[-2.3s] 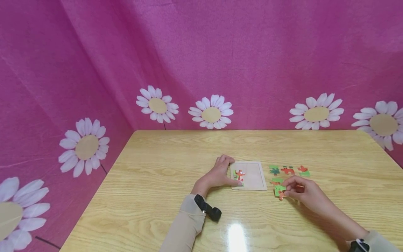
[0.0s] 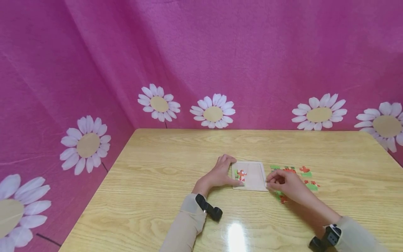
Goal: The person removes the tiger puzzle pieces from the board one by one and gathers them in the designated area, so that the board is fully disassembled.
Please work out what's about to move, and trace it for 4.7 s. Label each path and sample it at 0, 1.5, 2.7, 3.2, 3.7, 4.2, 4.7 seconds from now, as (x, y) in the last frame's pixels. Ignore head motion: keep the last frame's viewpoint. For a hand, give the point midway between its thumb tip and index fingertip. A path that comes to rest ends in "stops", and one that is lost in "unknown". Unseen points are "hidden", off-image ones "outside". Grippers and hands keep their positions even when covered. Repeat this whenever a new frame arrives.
orange, white and green puzzle piece: (241, 174) (240, 174) (240, 173) (241, 173) (248, 174) (256, 176) (265, 181)
right hand: (266, 181) (242, 171) (242, 169) (245, 169) (252, 170) (259, 173) (268, 177)

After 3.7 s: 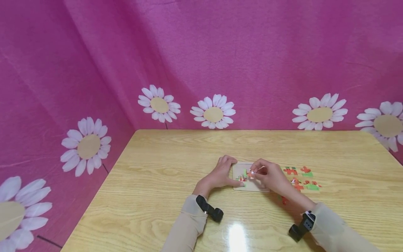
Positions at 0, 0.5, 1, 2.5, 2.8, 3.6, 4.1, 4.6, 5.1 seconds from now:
orange, white and green puzzle piece: (249, 174) (257, 177) (266, 182) (299, 195) (300, 196) stops
right hand: (252, 171) (260, 174) (269, 178) (299, 191) (300, 191) (302, 194) (299, 191) (282, 186) (265, 180)

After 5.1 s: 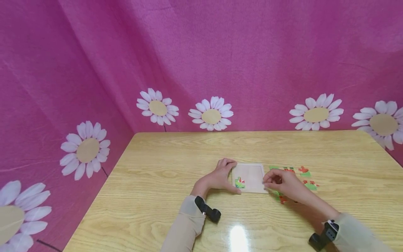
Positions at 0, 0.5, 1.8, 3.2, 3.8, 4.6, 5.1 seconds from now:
green and yellow puzzle piece: (240, 183) (240, 183) (240, 183) (253, 183) (270, 185) (294, 191) (308, 195)
right hand: (263, 181) (247, 178) (241, 179) (254, 176) (270, 179) (293, 184) (308, 187)

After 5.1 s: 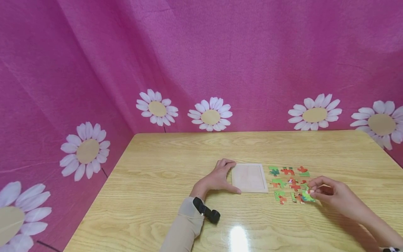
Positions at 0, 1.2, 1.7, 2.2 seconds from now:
green and yellow puzzle piece: (307, 195) (316, 199) stops

